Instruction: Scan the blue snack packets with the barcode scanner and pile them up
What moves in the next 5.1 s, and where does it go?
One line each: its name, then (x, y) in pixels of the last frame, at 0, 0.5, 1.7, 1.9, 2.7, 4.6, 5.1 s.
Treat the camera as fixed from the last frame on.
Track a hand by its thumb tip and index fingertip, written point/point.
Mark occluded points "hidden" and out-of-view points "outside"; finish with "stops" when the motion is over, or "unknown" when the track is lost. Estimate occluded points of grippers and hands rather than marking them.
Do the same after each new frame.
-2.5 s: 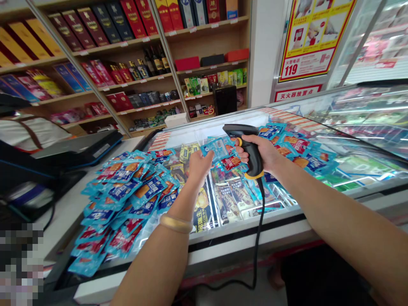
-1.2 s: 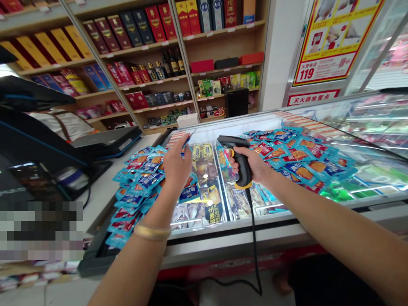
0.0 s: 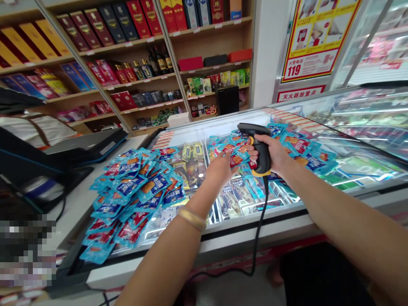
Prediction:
black and yellow barcode scanner: (260, 147) (258, 145) (235, 160) (219, 167) (255, 148) (250, 162) (218, 172)
blue snack packet: (232, 158) (230, 156) (197, 143) (168, 156) hidden hidden hidden
blue snack packet: hidden hidden hidden hidden (227, 152) hidden (167, 170)
left hand: (237, 166)/(231, 154) (223, 154)/(224, 162) (189, 147)/(190, 142) (168, 163)/(176, 153) (229, 161)/(223, 146) unknown
right hand: (252, 137)/(252, 141) (251, 135)/(250, 139) (225, 151)/(225, 157) (208, 157)/(208, 163) (246, 138)/(246, 141) (237, 154)/(238, 160) (206, 162)/(208, 169)

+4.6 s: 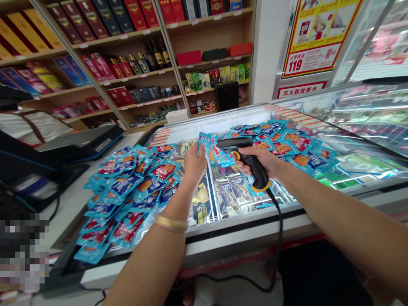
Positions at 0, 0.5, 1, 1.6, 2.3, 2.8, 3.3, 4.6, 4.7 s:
black and yellow barcode scanner: (249, 160) (215, 170) (228, 161) (261, 143) (256, 155) (253, 162) (251, 159) (267, 147) (270, 146)
blue snack packet: hidden hidden hidden (231, 148) (206, 148) (205, 148) (207, 142) (163, 166) (163, 166)
right hand: (236, 152)/(236, 158) (203, 160)/(205, 167) (217, 151)/(217, 156) (253, 132)/(252, 136) (242, 145)/(243, 151) (238, 155)/(242, 161) (238, 150)/(239, 157) (255, 136)/(255, 142) (259, 135)/(259, 140)

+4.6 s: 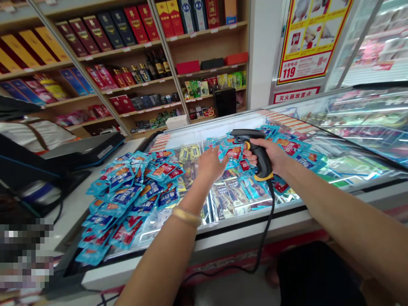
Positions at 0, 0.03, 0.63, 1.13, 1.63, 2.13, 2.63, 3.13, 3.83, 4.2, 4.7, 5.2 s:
black and yellow barcode scanner: (258, 151) (262, 150) (264, 150) (266, 151) (263, 153) (262, 152) (220, 174) (243, 158) (282, 150) (280, 153) (275, 156) (274, 155)
blue snack packet: (232, 154) (232, 154) (229, 153) (218, 146) (225, 146) (221, 144) (149, 168) (156, 173) stops
blue snack packet: hidden hidden hidden hidden hidden hidden hidden hidden (245, 153) (238, 142) stops
left hand: (226, 155)/(218, 146) (231, 154)/(222, 146) (225, 161)/(223, 143) (218, 146)/(219, 145) (222, 141)/(228, 147) (220, 141)/(223, 143) (167, 171)/(166, 166) (216, 164)/(207, 150) (244, 153)/(244, 150) (228, 139)/(237, 145) unknown
right hand: (247, 142)/(247, 147) (251, 141)/(251, 145) (254, 141)/(252, 145) (255, 140)/(252, 145) (252, 143)/(251, 148) (251, 142)/(250, 148) (208, 164)/(210, 170) (232, 149)/(233, 154) (273, 140)/(270, 145) (269, 142)/(267, 146) (263, 144)/(262, 150) (263, 145)/(262, 150)

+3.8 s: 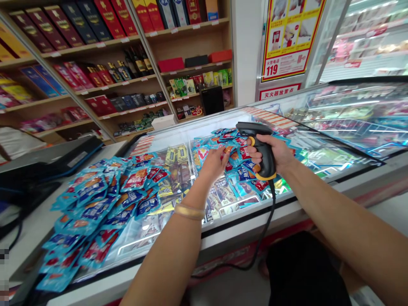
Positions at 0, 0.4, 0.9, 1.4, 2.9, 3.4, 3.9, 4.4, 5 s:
black and yellow barcode scanner: (263, 148) (261, 151) (256, 154) (255, 153) (302, 163) (276, 165) (241, 150) (234, 145) (229, 153)
blue snack packet: (228, 153) (220, 142) (219, 142) (217, 142) (131, 184) stops
blue snack packet: hidden hidden hidden hidden hidden hidden hidden (201, 159) (193, 149)
left hand: (228, 153)/(229, 149) (211, 139)/(221, 145) unknown
right hand: (254, 138)/(252, 143) (250, 140)/(248, 145) (245, 143)/(244, 148) (244, 143)/(243, 148) (296, 151)/(290, 156) (268, 154)/(266, 158) (232, 139)/(232, 144) (225, 135)/(224, 140) (219, 145)/(220, 149)

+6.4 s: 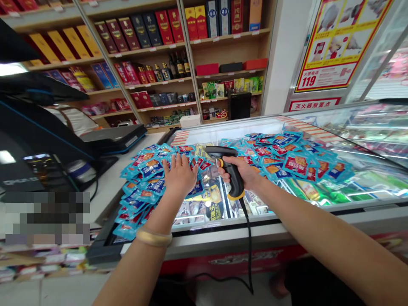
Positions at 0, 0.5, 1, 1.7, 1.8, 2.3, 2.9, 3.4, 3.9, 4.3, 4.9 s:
black and yellow barcode scanner: (230, 168) (270, 150) (270, 153) (264, 162) (264, 162) (254, 161) (232, 165) (267, 152) (264, 152) (260, 156) (261, 155)
blue snack packet: hidden (234, 156) (234, 144) (225, 144) (225, 144) (207, 136) (172, 160) (176, 161) stops
blue snack packet: hidden hidden hidden hidden hidden hidden hidden (233, 161) (221, 152) (223, 147) (225, 144)
left hand: (195, 165)/(185, 156) (240, 163)/(234, 148) (231, 152)/(233, 153) (221, 146)/(226, 148) (221, 145)/(225, 149) (206, 143)/(207, 134) (190, 163)/(180, 153) (236, 171)/(231, 151) (223, 155)/(225, 154) (224, 148)/(223, 148) (226, 146)/(228, 146)
right hand: (220, 159)/(220, 164) (262, 140)/(260, 144) (261, 142)/(259, 147) (252, 153)/(255, 161) (251, 153)/(254, 161) (244, 151)/(243, 157) (222, 156)/(222, 161) (258, 142)/(257, 146) (255, 142)/(254, 146) (251, 146)/(251, 152) (250, 145)/(251, 151)

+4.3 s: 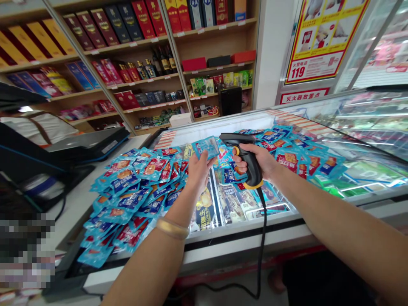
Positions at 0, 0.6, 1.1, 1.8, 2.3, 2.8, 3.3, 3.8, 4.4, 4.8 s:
black and yellow barcode scanner: (247, 156) (249, 155) (240, 158) (222, 163) (272, 149) (269, 148) (266, 153) (264, 157) (261, 162) (248, 162)
blue snack packet: (206, 149) (207, 146) (192, 142) (161, 159) (140, 170) (140, 170) (140, 170) (140, 170) (140, 170) hidden
blue snack packet: hidden hidden hidden hidden (239, 167) (238, 161) (213, 151) (213, 152) (218, 151) (183, 141)
left hand: (208, 149)/(209, 149) (210, 147)/(213, 147) (193, 149)/(198, 138) (167, 169)/(155, 153) (248, 177)/(235, 155) (237, 163)/(239, 162) (217, 148)/(209, 152) (216, 153)/(214, 157) (219, 155)/(220, 160) (182, 146)/(184, 132)
right hand: (237, 146)/(237, 153) (236, 144)/(237, 151) (229, 147)/(229, 153) (212, 153)/(211, 158) (263, 139)/(261, 143) (262, 138)/(259, 142) (257, 143)/(255, 147) (254, 148)/(254, 152) (250, 153)/(251, 157) (236, 153)/(236, 157)

